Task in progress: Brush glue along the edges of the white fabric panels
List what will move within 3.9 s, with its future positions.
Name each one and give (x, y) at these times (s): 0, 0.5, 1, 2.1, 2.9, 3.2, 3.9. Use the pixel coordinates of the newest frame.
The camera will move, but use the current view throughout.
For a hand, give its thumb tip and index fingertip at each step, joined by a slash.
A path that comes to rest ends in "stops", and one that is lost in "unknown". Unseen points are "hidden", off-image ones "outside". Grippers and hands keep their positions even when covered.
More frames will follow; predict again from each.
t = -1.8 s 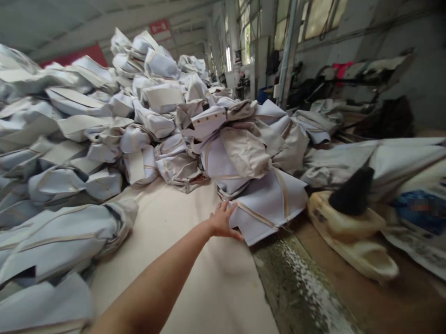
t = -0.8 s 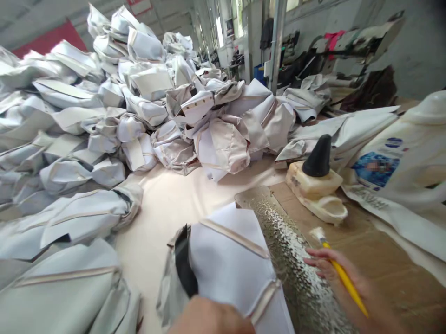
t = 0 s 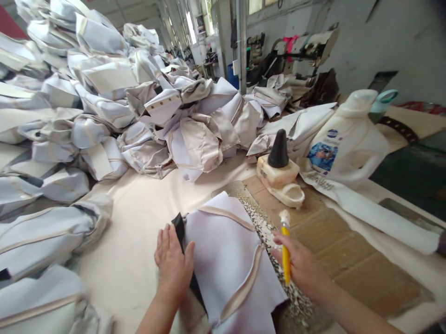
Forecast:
yellow-handled glue brush: (286, 247) (307, 184) (323, 185) (264, 199) (260, 214) (265, 223) (279, 247)
white fabric panel with grey lining: (223, 264) (216, 255) (214, 252) (214, 265) (217, 269) (219, 271) (216, 266)
left hand: (189, 241)/(179, 226) (241, 238)/(239, 226) (238, 238)/(239, 225) (240, 241)/(238, 227) stops
right hand: (275, 248)/(272, 241) (300, 183)/(300, 191) (314, 183)/(315, 192) (255, 198)/(256, 202) (254, 212)/(257, 218) (257, 221)/(260, 226) (267, 240)/(273, 251)

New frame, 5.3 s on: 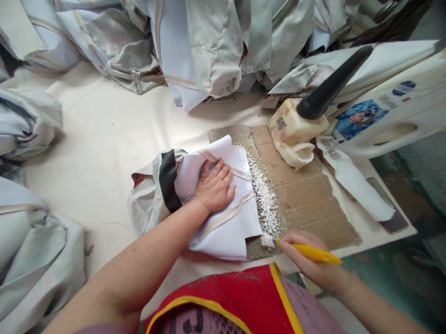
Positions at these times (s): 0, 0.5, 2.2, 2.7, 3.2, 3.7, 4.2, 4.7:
yellow-handled glue brush: (300, 250) (282, 192) (268, 144) (340, 159) (341, 162) (275, 149) (258, 128) (267, 150)
white fabric panel with grey lining: (202, 199) (204, 202) (208, 203) (209, 33) (216, 196) (211, 191) stops
left hand: (235, 187)/(234, 174) (234, 186)/(234, 173) (196, 159)/(197, 153) (203, 134)/(204, 132) (248, 254)/(255, 243) (246, 175)/(251, 166) (244, 175)/(248, 164) (244, 176)/(243, 160)
right hand: (280, 243)/(284, 255) (268, 191)/(266, 194) (262, 141)/(259, 148) (331, 151)/(323, 153) (328, 149)/(318, 157) (268, 145)/(265, 154) (252, 127)/(250, 134) (264, 146)/(264, 155)

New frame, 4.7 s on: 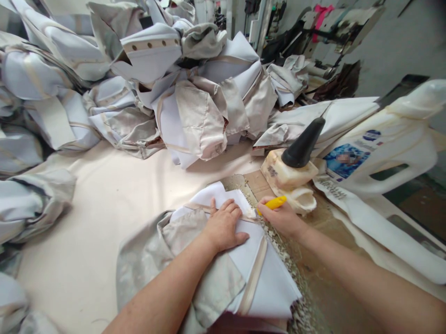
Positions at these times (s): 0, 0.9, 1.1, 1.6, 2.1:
yellow-handled glue brush: (266, 207) (275, 208) (287, 232) (299, 252) (307, 266)
right hand: (262, 204)/(265, 212) (267, 208)/(268, 216) (277, 229)/(279, 238) (287, 248)/(292, 260) (294, 258)/(298, 273)

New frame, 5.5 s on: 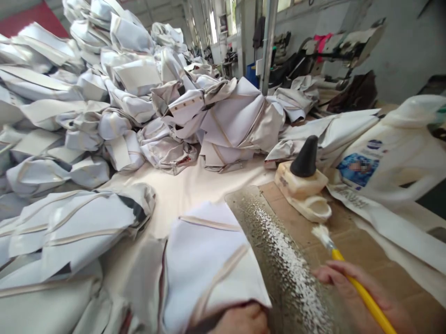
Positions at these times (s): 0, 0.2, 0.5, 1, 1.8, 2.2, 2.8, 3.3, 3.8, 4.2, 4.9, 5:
yellow-handled glue brush: hidden (338, 273) (281, 279) (306, 287) (277, 217) (273, 212) (292, 248) (300, 265) (300, 253) (292, 239) (316, 299) (320, 306)
white fabric panel with grey lining: (199, 274) (204, 285) (210, 283) (224, 271) (226, 267) (223, 268) (221, 268) (220, 265) (220, 266) (218, 268) stops
left hand: (272, 333)/outside (265, 319)/(273, 312) (200, 230)/(193, 215) (242, 234)/(239, 214) (261, 246)/(257, 224) (261, 246)/(258, 224) (261, 245)/(257, 225) (286, 322)/(282, 293) (286, 317)/(282, 290) stops

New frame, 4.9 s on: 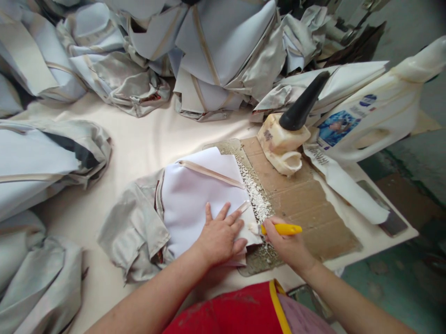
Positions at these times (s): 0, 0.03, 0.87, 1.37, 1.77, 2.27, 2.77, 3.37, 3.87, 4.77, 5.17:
yellow-handled glue brush: (275, 229) (276, 234) (288, 253) (307, 224) (326, 216) (316, 200) (260, 176) (262, 186) (268, 188) (234, 149) (249, 153)
white fabric panel with grey lining: (187, 212) (187, 212) (188, 212) (192, 213) (196, 217) (202, 222) (201, 220) (196, 219) (195, 218) (196, 214) (196, 212)
left hand: (247, 243)/(246, 227) (247, 243)/(246, 227) (250, 257)/(247, 225) (200, 259)/(216, 244) unknown
right hand: (267, 223)/(267, 236) (269, 227)/(269, 240) (275, 245)/(276, 258) (308, 208)/(302, 219) (332, 214)/(323, 211) (327, 186)/(307, 195) (250, 173)/(250, 178) (252, 182)/(252, 186) (255, 192)/(255, 195) (227, 148)/(225, 152) (240, 154)/(239, 159)

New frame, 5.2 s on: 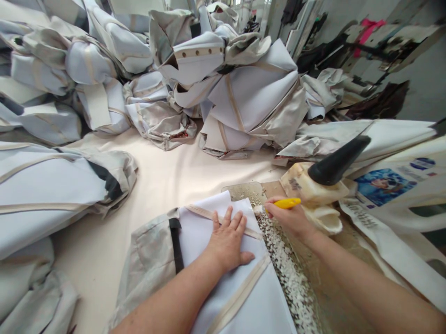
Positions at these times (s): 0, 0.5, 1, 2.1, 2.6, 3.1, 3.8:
yellow-handled glue brush: (277, 205) (260, 200) (281, 217) (320, 280) outside (320, 332) outside
white fabric panel with grey lining: (210, 269) (210, 270) (210, 279) (210, 286) (202, 283) (203, 278) (204, 276)
left hand: (255, 259)/(247, 219) (255, 258)/(247, 219) (255, 257)/(247, 218) (271, 318)/(268, 265) outside/(270, 304) outside/(274, 306) outside
right hand: (267, 204)/(265, 210) (253, 198)/(252, 203) (269, 218)/(269, 224) (298, 270)/(292, 266) outside (297, 312)/outside outside

